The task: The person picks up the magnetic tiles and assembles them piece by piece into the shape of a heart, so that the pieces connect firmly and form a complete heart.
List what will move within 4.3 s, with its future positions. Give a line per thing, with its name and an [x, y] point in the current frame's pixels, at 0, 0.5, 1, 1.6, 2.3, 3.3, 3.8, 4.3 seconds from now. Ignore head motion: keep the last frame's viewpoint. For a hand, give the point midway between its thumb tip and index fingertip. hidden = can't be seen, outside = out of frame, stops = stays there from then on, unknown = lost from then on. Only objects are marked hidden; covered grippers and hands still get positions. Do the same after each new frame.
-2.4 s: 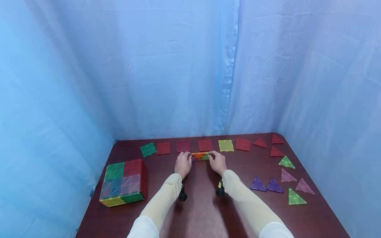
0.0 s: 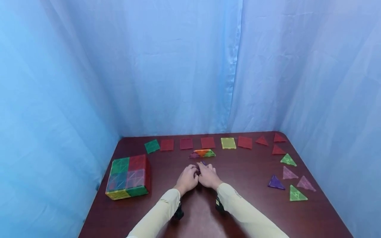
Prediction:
pink triangle tile: [289, 174] [289, 174] [288, 173] [231, 163] [201, 166] stops
purple triangle tile: [276, 183] [276, 183] [276, 183] [276, 183] [276, 183] [272, 181] [270, 179] [234, 169]
right hand: [203, 168] [218, 159] [283, 175] [237, 167] [207, 171] [266, 170] [270, 178] [234, 166]

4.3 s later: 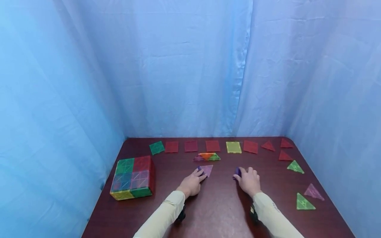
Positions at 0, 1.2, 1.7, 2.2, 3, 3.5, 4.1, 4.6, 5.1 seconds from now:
purple triangle tile: [200, 171] [198, 174] [201, 163] stops
pink triangle tile: [207, 169] [205, 171] [208, 162] stops
purple triangle tile: [239, 173] [212, 175] [214, 163] stops
lime green triangle tile: [295, 167] [295, 167] [295, 167] [295, 167] [295, 167] [294, 165] [256, 167] [220, 178] [204, 179]
left hand: [206, 179] [200, 173] [203, 161] [200, 163] [200, 164] [200, 164] [199, 168] [204, 179] [209, 180]
right hand: [239, 171] [217, 172] [219, 161] [219, 163] [250, 159] [286, 167] [255, 170] [224, 183] [210, 183]

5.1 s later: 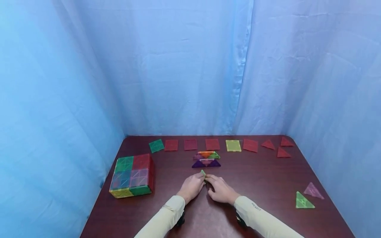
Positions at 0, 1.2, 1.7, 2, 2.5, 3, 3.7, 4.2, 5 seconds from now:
red triangle tile: [283, 153] [282, 153] [282, 153] [269, 157] [241, 168] [212, 176] stops
red triangle tile: [268, 145] [268, 145] [268, 145] [268, 145] [268, 145] [268, 145] [268, 145] [265, 142] [268, 161]
right hand: [209, 182] [279, 158] [276, 157] [264, 162] [240, 175] [216, 186] [221, 174] [265, 147] [267, 166]

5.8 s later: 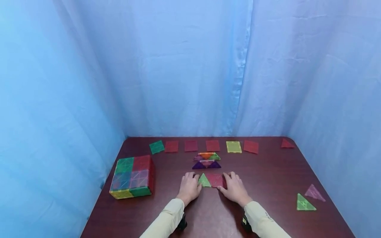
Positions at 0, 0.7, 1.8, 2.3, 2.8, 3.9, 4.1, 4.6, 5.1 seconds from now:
lime green triangle tile: [204, 181] [203, 179] [200, 174] stops
red triangle tile: [220, 182] [218, 179] [215, 174] stops
lime green triangle tile: [304, 204] [304, 204] [304, 204] [304, 204] hidden [215, 190] [214, 191] [212, 190] [211, 189]
left hand: [203, 180] [202, 177] [201, 172] [200, 173] [200, 173] [215, 189] stops
right hand: [223, 179] [222, 175] [219, 171] [244, 172] unknown

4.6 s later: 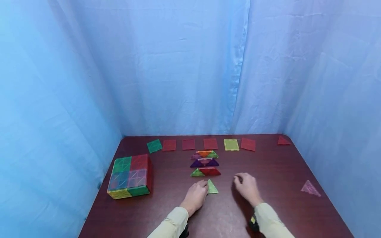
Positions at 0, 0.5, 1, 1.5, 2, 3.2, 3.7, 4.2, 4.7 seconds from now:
pink triangle tile: [310, 188] [310, 188] [259, 173] [221, 184] [218, 185] [217, 186] stops
red triangle tile: [283, 141] [283, 141] [283, 141] [283, 141] [283, 141] [283, 140] [274, 156] [243, 184] [224, 191]
right hand: [239, 175] [299, 187] [258, 180] [224, 191] [220, 193] [276, 145] [277, 156] [248, 182] [226, 187]

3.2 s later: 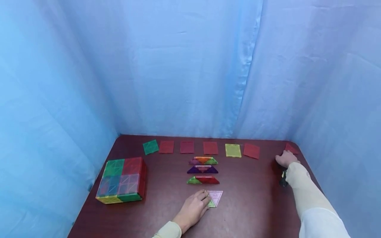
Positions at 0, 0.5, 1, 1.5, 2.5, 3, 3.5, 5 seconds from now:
lime green triangle tile: [209, 201] [209, 202] [207, 202] [206, 202] [200, 198] [197, 194] [197, 195] [201, 200]
pink triangle tile: [215, 196] [215, 196] [215, 196] [212, 197] [208, 196] [205, 193] [205, 193] [208, 198]
red triangle tile: [291, 149] [279, 167] [242, 199] [220, 207] [215, 203] [212, 200] [214, 199] [217, 205]
red square tile: [252, 151] [252, 151] [252, 151] [252, 151] [252, 151] [252, 151] [252, 151] [246, 180]
left hand: [213, 201] [212, 200] [211, 201] [209, 201] [204, 192] [202, 192] [204, 192] [207, 197]
right hand: [282, 154] [282, 166] [248, 194] [223, 198] [218, 193] [215, 193] [245, 162] [248, 181]

